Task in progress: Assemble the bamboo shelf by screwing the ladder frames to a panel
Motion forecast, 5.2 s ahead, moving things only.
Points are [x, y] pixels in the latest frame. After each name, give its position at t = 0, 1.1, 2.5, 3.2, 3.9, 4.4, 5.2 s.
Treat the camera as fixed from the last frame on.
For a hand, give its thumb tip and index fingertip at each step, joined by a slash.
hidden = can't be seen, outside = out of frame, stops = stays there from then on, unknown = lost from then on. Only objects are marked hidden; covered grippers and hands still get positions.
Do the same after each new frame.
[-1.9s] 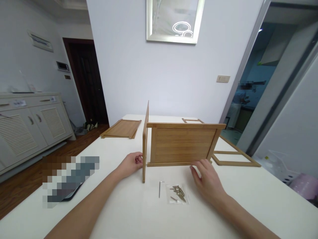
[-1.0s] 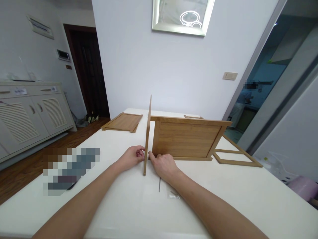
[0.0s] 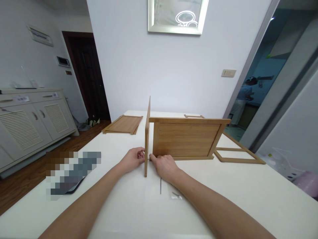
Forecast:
left hand: [145, 159]/[149, 155] [144, 156]/[146, 153] [144, 159]/[145, 161] stops

